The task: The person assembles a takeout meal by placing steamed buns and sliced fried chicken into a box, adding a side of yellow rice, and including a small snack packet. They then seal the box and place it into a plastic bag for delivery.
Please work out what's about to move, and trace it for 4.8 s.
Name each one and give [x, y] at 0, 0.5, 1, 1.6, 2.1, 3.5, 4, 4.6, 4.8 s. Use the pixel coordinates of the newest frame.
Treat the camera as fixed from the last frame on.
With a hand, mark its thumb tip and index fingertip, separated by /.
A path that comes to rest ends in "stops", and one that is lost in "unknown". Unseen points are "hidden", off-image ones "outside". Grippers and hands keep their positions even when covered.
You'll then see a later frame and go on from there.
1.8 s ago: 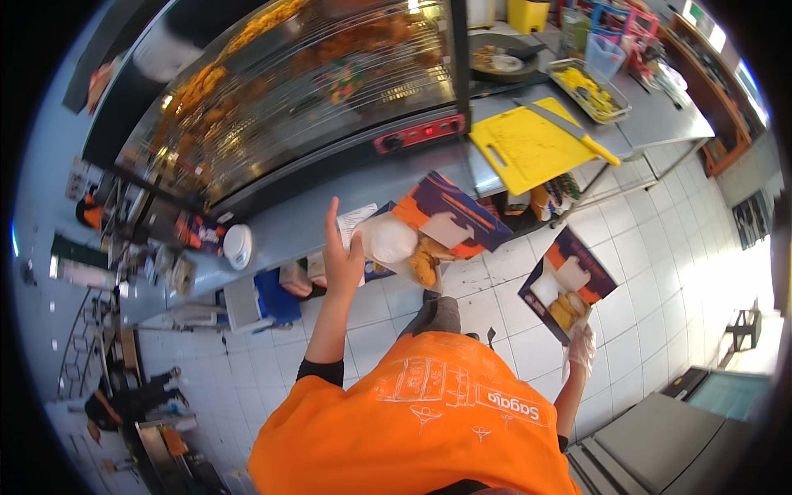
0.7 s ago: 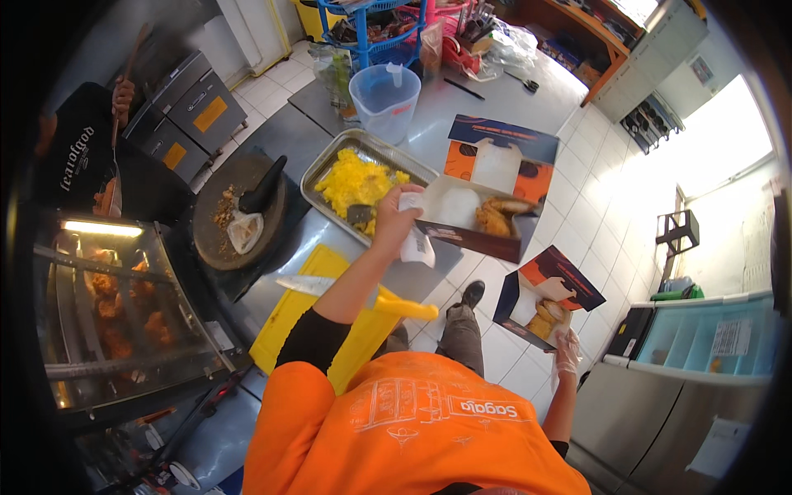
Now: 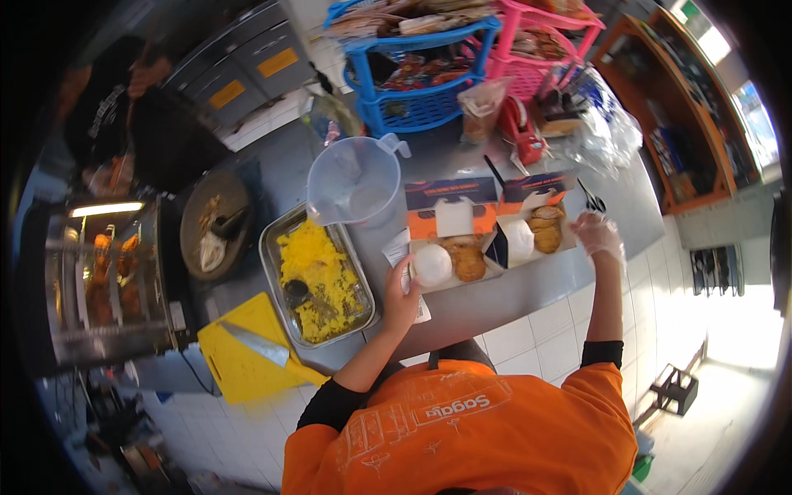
white paper order receipt: [406, 275] [360, 287] [348, 307] [342, 320] [322, 327] [318, 348] [339, 342] [346, 342] [341, 349]
clear sachet of brown sauce: hidden hidden [369, 11] outside [369, 13] [464, 241] [465, 267] [463, 234] [466, 230]
left hand: [412, 278]/[410, 257] [386, 321]/[334, 269] [368, 331]/[299, 297] [363, 339]/[270, 320] [358, 355]/[333, 329] [345, 375]/[328, 347] [361, 371]/[348, 342] [369, 371]/[356, 342] [366, 375]/[350, 348]
right hand: [572, 219]/[579, 215] [348, 28]/[344, 23] outside outside outside [470, 252]/[477, 245] [472, 269]/[473, 263] [480, 223]/[476, 211] [478, 227]/[478, 207]

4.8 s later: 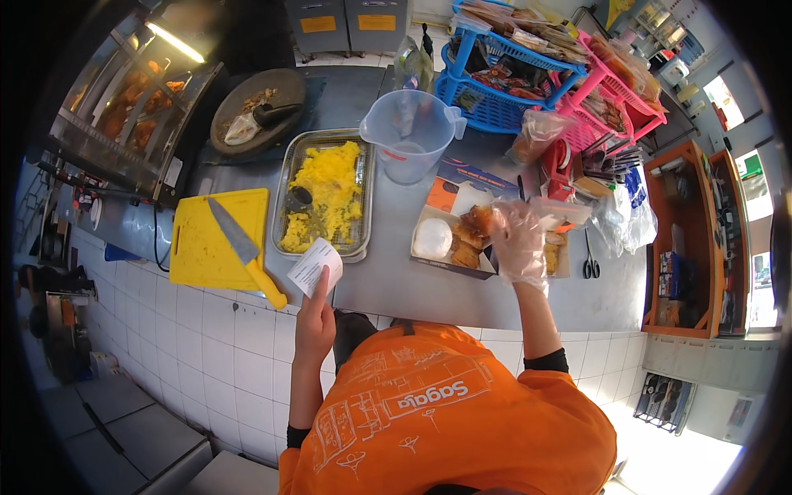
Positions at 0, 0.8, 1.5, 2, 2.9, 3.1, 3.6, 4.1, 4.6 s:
white paper order receipt: [316, 266] [321, 267] [321, 261] [320, 258] [257, 311] [236, 292] [260, 212] [270, 219] [265, 218]
clear sachet of brown sauce: [479, 220] [469, 237] stops
clear sachet of brown sauce: hidden [496, 228] [542, 245] stops
small dark measuring scoop: [298, 199] [298, 199] [298, 199] [298, 199] [300, 198] [300, 206] [307, 186] [305, 243] [295, 246]
left hand: [323, 306]/[326, 268] [327, 306]/[332, 268] [323, 301]/[328, 262] [323, 298]/[328, 259] [288, 329]/[250, 308] [271, 312]/[234, 290] [310, 252]/[264, 213] [322, 282]/[275, 223] [309, 277]/[266, 223]
right hand: [491, 223]/[497, 207] [483, 228]/[480, 227] [548, 251]/[548, 236] [475, 268]/[476, 254] [306, 203]/[310, 201] [311, 209]/[318, 194] [320, 203]/[315, 178] [323, 251]/[318, 235] [295, 256]/[313, 234]

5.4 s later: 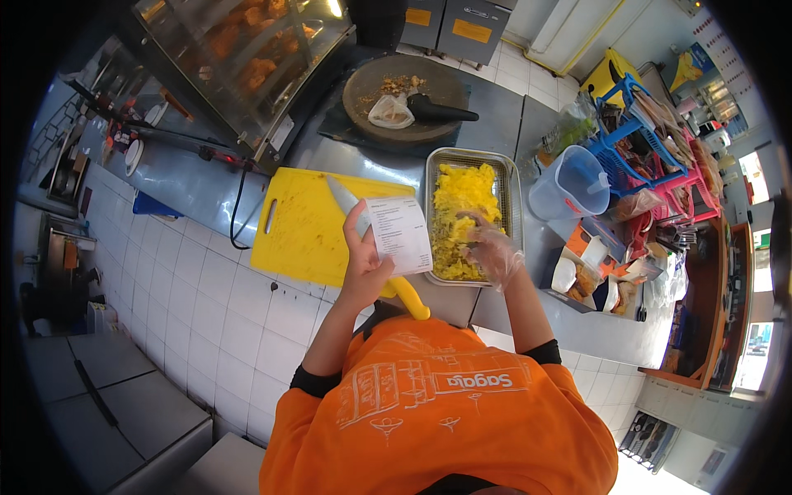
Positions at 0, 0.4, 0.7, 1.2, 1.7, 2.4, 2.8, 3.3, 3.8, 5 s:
white paper order receipt: [400, 234] [399, 238] [402, 240] [400, 238] [405, 234] [411, 228] [465, 221] [536, 226] [514, 291] [529, 293]
small dark measuring scoop: [465, 228] [471, 224] [471, 228] [479, 226] [582, 268] [594, 291] [567, 276] [523, 254] [468, 228] [468, 228]
scoopful of yellow scrambled egg: [464, 229] [472, 223] [473, 227] [477, 225] [579, 267] [579, 290] [579, 290] [579, 290] [579, 290] hidden
left hand: [391, 259]/[361, 201] [389, 264]/[358, 202] [392, 265]/[362, 204] [390, 261]/[362, 202] [393, 255]/[369, 197] [400, 249]/[381, 194] [450, 249]/[443, 187] [521, 248]/[511, 195] [503, 316]/[513, 287] [520, 324]/[532, 301]
right hand: [465, 228]/[463, 213] [465, 228]/[472, 211] [466, 243]/[472, 212] [475, 230]/[475, 214] [580, 273]/[586, 262] [579, 310]/[600, 288] [498, 269]/[490, 248] [629, 213]/[622, 212] [582, 157]/[582, 148] [561, 282]/[565, 278]

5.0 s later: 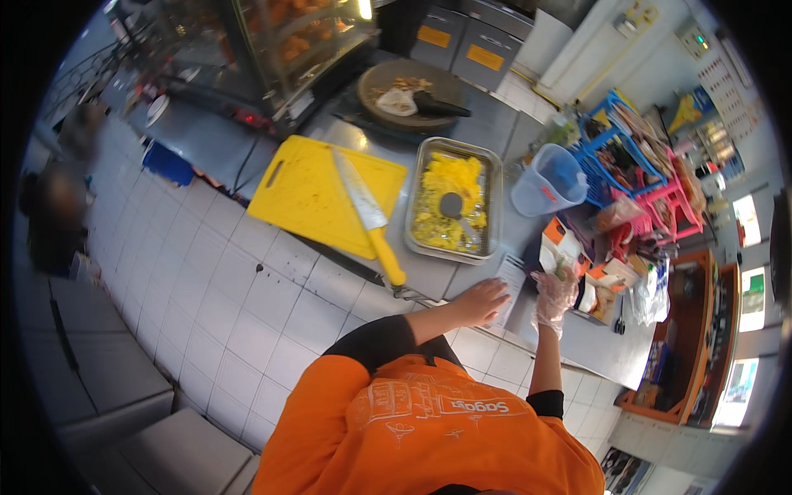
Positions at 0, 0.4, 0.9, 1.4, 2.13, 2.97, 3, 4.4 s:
small greenish condiment packet: [566, 270] [549, 285] hidden hidden hidden hidden hidden hidden
round white kitchen scale: [157, 109] [157, 109] [157, 109] [157, 109] [161, 109] [191, 132] stops
colorful paper snack carton: hidden hidden [230, 43] [230, 43] [230, 43] [230, 43] [230, 43] [198, 118]
left hand: [494, 317]/[509, 295] [398, 305]/[402, 279] [276, 279]/[273, 286] [201, 326]/[200, 323] [171, 116]/[157, 102] [200, 151]/[190, 125] [198, 152]/[189, 127] [190, 155]/[179, 139]
right hand: [538, 278]/[542, 275] [476, 259]/[479, 259] [279, 142]/[278, 116] [238, 76]/[263, 49] [183, 72]/[197, 40] [213, 81]/[234, 61] [215, 78]/[238, 57] [190, 133]/[225, 114]

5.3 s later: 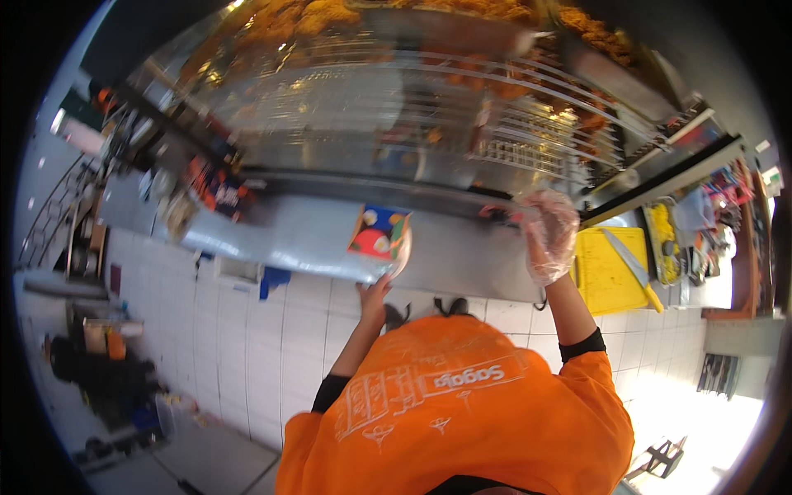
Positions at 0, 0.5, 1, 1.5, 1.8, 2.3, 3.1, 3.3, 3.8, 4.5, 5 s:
handful of crispy fried pieces: hidden hidden hidden hidden hidden hidden hidden hidden [612, 122] [374, 205] [378, 234]
left hand: [387, 276]/[366, 273] [383, 277]/[368, 273] [369, 353]/[360, 350] [369, 332]/[363, 327] [366, 337]/[361, 335] [364, 355]/[361, 354] [372, 353]/[366, 352] [368, 347]/[365, 344] [363, 285]/[356, 268] [380, 248]/[372, 228] [376, 256]/[372, 250]
right hand: [523, 226]/[545, 200] [571, 43]/[558, 17] outside outside outside outside outside [572, 16]/outside [595, 124]/[606, 98] [374, 193]/[358, 187] [391, 239]/[374, 233]

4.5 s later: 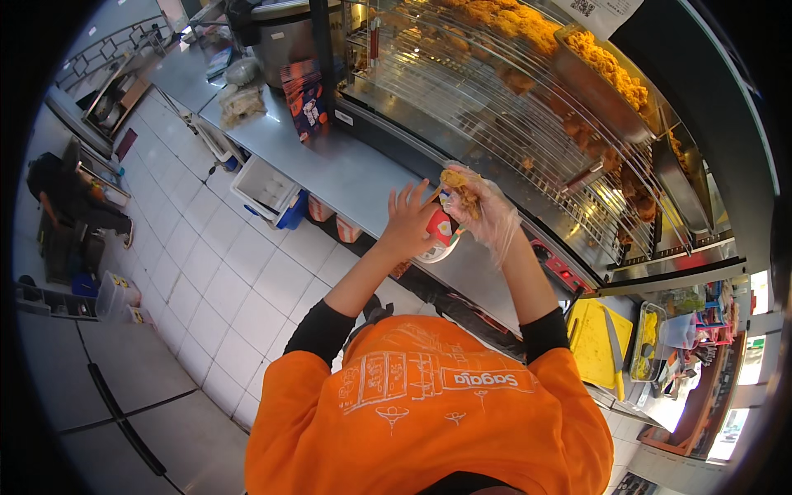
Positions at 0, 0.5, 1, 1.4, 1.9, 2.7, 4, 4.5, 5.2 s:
white paper order receipt: [600, 12] [600, 12] [600, 12] [600, 12] [600, 12] [600, 12] [600, 12] [494, 25] [508, 210]
colorful paper snack carton: [444, 219] [437, 212] [445, 213] [445, 212] [445, 212] [445, 212] [445, 212] [445, 212] [472, 275]
handful of crispy fried pieces: [459, 189] [442, 217] [447, 220] [447, 220] [447, 220] [447, 220] [447, 220] [447, 220] hidden
left hand: [433, 231]/[436, 210] [429, 235]/[431, 227] [428, 242]/[428, 222] [370, 253]/[363, 234] [365, 271]/[364, 256] [383, 264]/[381, 247] [483, 121]/[440, 57] [464, 80]/[492, 47] [491, 227]/[490, 153]
right hand: [467, 179]/[452, 168] [453, 226]/[437, 215] [526, 187]/[517, 174] [681, 164]/[676, 142] [681, 115]/[677, 100] [600, 213]/[610, 193] [579, 185]/[577, 170] [603, 248]/[614, 242] [485, 284]/[483, 285]

